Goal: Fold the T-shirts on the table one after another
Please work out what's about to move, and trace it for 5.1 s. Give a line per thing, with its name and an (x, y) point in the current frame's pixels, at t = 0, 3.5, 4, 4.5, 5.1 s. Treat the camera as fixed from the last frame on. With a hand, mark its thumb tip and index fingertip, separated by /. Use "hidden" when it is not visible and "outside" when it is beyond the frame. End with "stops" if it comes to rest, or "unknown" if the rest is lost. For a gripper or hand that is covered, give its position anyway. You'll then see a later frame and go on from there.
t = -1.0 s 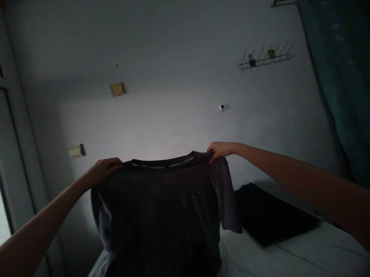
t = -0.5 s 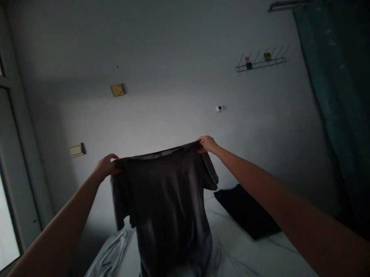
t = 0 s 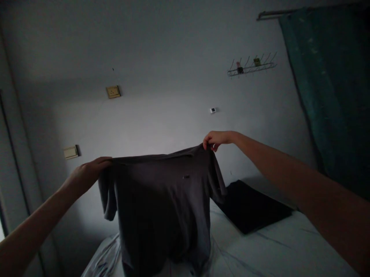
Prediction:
gray T-shirt: (163, 212) outside (190, 259) (189, 262) (191, 260)

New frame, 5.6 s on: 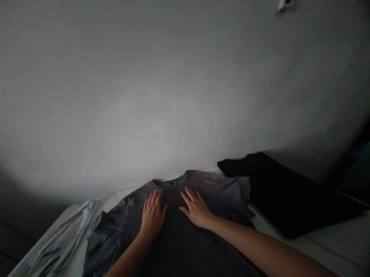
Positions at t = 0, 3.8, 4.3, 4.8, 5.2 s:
gray T-shirt: (179, 242) outside outside outside (186, 247)

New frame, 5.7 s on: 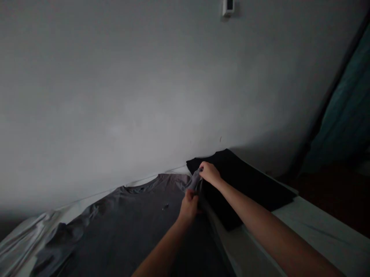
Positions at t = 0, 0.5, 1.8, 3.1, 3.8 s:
gray T-shirt: (142, 239) (157, 239) (142, 260) (147, 247) outside
left hand: (197, 199)/(200, 195) (124, 189)/(127, 187) (94, 231)/(94, 218) (119, 209)/(116, 200) outside
right hand: (202, 173)/(200, 171) (177, 174)/(176, 171) (155, 200)/(161, 188) (146, 195)/(153, 185) (183, 245)/(188, 221)

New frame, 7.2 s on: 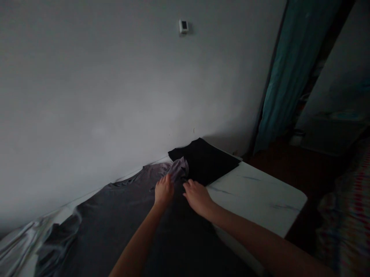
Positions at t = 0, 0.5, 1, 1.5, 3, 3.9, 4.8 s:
gray T-shirt: (145, 235) (141, 229) (140, 218) (140, 219) (139, 232) (132, 236) (161, 237)
left hand: (170, 183)/(171, 176) (93, 220)/(96, 211) (95, 198)/(94, 198) (94, 200)/(93, 195) outside outside unknown
right hand: (184, 197)/(182, 191) (156, 180)/(158, 178) (159, 166)/(158, 165) (142, 170)/(142, 170) (40, 257)/(30, 260) (61, 209)/(54, 210) (118, 188)/(116, 189)

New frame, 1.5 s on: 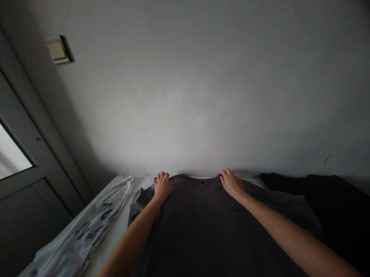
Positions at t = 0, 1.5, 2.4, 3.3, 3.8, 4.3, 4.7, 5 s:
gray T-shirt: (211, 239) (215, 262) (217, 269) outside (229, 254) (226, 245) (226, 248) (225, 248)
left hand: (170, 183)/(169, 177) (130, 252)/(125, 250) outside unknown
right hand: (222, 178)/(218, 176) (132, 207)/(128, 204) (153, 178)/(148, 176) (194, 184)/(191, 183) (190, 198)/(189, 188) (198, 198)/(192, 192) (205, 205)/(197, 200) (205, 211)/(198, 207)

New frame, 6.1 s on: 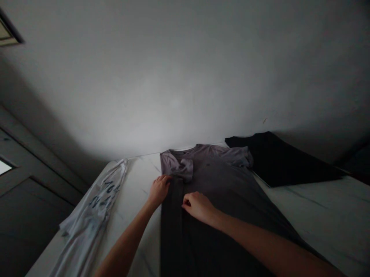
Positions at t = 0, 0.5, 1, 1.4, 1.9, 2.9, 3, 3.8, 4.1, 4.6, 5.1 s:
gray T-shirt: (211, 208) (224, 231) (219, 223) (214, 217) (216, 219) (208, 202) (207, 197) (203, 183) (204, 185) (203, 185) (203, 189)
left hand: (168, 183)/(172, 178) (166, 210)/(169, 204) (161, 180)/(165, 174) (164, 182)/(167, 174) (164, 182)/(167, 174) (169, 186)/(169, 176) (168, 182)/(169, 176) (169, 161)/(168, 155) (170, 160)/(168, 154) (169, 163)/(169, 156) (171, 160)/(169, 153)
right hand: (184, 206)/(183, 207) (179, 229)/(182, 232) (184, 235)/(182, 231) (184, 235)/(182, 234) (192, 234)/(190, 239) (184, 165)/(195, 158) (183, 162)/(192, 156) (189, 159)/(189, 159) (192, 159)/(192, 159) (167, 160)/(168, 154) (196, 159)/(192, 159)

